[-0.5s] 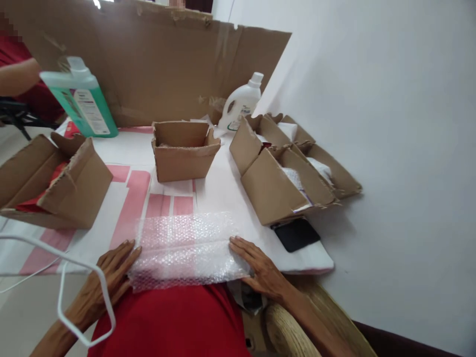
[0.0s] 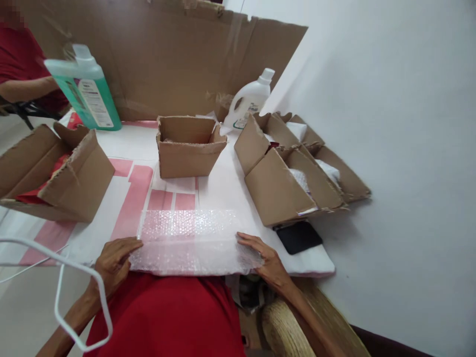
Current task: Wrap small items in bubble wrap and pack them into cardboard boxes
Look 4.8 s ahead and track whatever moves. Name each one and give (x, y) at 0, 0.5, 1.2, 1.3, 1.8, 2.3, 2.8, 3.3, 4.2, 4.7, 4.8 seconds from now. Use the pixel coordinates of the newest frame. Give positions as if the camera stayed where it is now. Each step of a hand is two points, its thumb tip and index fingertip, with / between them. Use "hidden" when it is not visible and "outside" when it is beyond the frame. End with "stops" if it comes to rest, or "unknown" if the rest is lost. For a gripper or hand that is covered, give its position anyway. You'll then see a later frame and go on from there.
clear bubble wrap sheet: (192, 243) (190, 226) (191, 227) (187, 227) (186, 228) (183, 226) (187, 226) (188, 226) (217, 222) stops
left hand: (127, 257)/(141, 246) (142, 236)/(139, 237) (142, 235)/(138, 237) (143, 233)/(138, 225) (168, 252)/(178, 236) (170, 250)/(177, 233) (169, 250)/(178, 234) (148, 240)/(136, 245) (218, 231)/(213, 234) (219, 236)/(218, 238) (217, 238)/(218, 239)
right hand: (243, 255)/(237, 243) (244, 233)/(244, 241) (239, 227)/(243, 238) (239, 226)/(243, 237) (245, 226)/(242, 224) (201, 253)/(221, 224) (186, 257)/(190, 234) (180, 254)/(182, 236) (186, 257)/(184, 246) (216, 264)/(210, 248) (221, 252)/(218, 235)

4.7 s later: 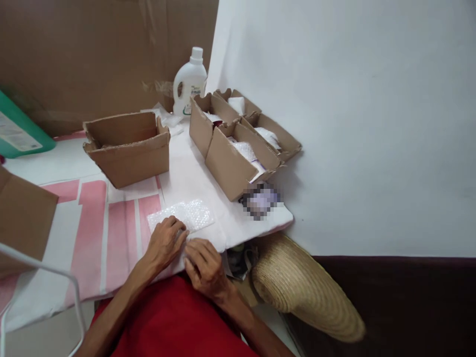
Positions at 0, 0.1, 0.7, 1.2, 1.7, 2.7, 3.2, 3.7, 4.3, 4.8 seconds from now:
clear bubble wrap sheet: (181, 218) (182, 218) (185, 217) (202, 209) (204, 212) (199, 219) (199, 216) (112, 108) (126, 140) (117, 130)
left hand: (186, 231)/(187, 233) (185, 233)/(188, 233) (170, 228)/(154, 216) (193, 228)/(197, 221) (194, 238)/(203, 227) (182, 218)/(182, 217) (190, 208)/(185, 200) (96, 107)/(84, 101) (61, 132)/(59, 132) (72, 155)/(78, 156)
right hand: (186, 259)/(178, 246) (190, 246)/(184, 230) (178, 245)/(181, 230) (198, 229)/(194, 227) (221, 224)/(218, 222) (210, 213)/(214, 214) (206, 211)/(212, 209) (132, 115)/(137, 109) (140, 137)/(137, 134) (123, 126)/(122, 128)

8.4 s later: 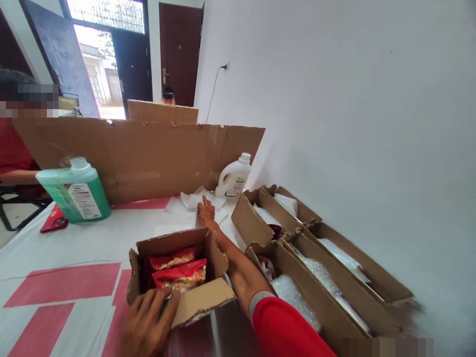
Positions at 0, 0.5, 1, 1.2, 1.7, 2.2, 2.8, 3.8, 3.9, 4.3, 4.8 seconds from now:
clear bubble wrap sheet: (198, 200) (196, 201) (199, 185) (203, 180) hidden hidden outside outside outside outside outside
open cardboard box of red packets: (178, 278) (177, 278) (175, 279) (172, 278) (174, 287) stops
right hand: (195, 210)/(198, 204) (193, 205)/(197, 201) (212, 180)/(213, 182) (222, 169)/(227, 175) unknown

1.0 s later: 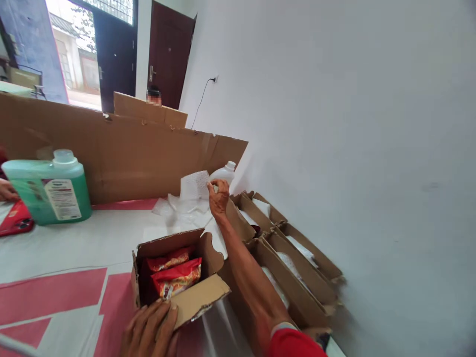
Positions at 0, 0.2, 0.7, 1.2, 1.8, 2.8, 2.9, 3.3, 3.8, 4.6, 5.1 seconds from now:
clear bubble wrap sheet: (196, 187) (204, 183) outside outside outside outside outside outside outside outside outside
open cardboard box of red packets: (177, 278) (176, 277) (180, 290) stops
left hand: (168, 321)/(175, 309) (168, 329)/(174, 313) outside outside outside/(194, 356) outside outside outside outside outside outside
right hand: (208, 183)/(208, 185) (223, 174)/(226, 180) outside outside outside outside outside outside outside outside outside

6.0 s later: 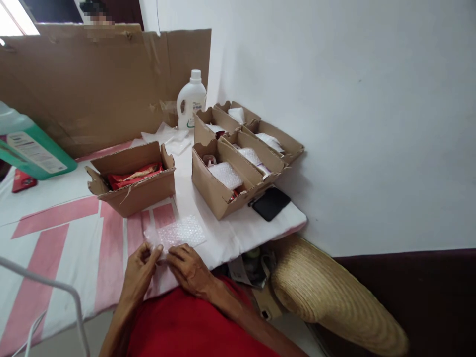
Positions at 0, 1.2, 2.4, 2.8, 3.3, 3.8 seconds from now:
clear bubble wrap sheet: (176, 236) (186, 231) (122, 162) (143, 178) (127, 174) (107, 189)
open cardboard box of red packets: (134, 181) (134, 181) (134, 181) (134, 181) (134, 181) (102, 198)
left hand: (164, 246)/(154, 257) (183, 243)/(171, 234) (92, 175)/(88, 168) unknown
right hand: (169, 266)/(163, 263) (178, 261)/(178, 247) (131, 156)/(143, 160) (142, 173)/(145, 164) (171, 161)/(174, 149) (140, 210)/(153, 180)

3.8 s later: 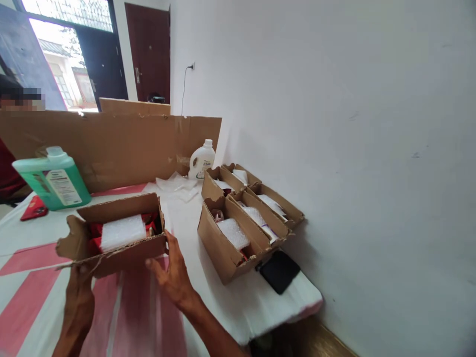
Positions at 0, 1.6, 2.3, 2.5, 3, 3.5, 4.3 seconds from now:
clear bubble wrap sheet: (123, 232) (183, 196) (207, 186) (211, 185) (214, 175) (206, 216) (213, 179)
open cardboard box of red packets: (117, 241) (183, 203) (207, 188) stops
folded bubble wrap piece: (254, 216) (254, 216) (254, 216) (254, 213) (263, 206) (263, 202) hidden
left hand: (94, 262)/(104, 252) (180, 213)/(170, 204) (194, 189)/(188, 187) (210, 186)/(207, 178) (216, 178)/(213, 179) (236, 241)/(238, 230) (242, 187)/(238, 182)
right hand: (151, 260)/(167, 229) (200, 253)/(209, 233) (252, 232)/(244, 225) (258, 209)/(249, 199) (274, 197)/(267, 200) (272, 204)/(269, 198) (240, 176)/(240, 173)

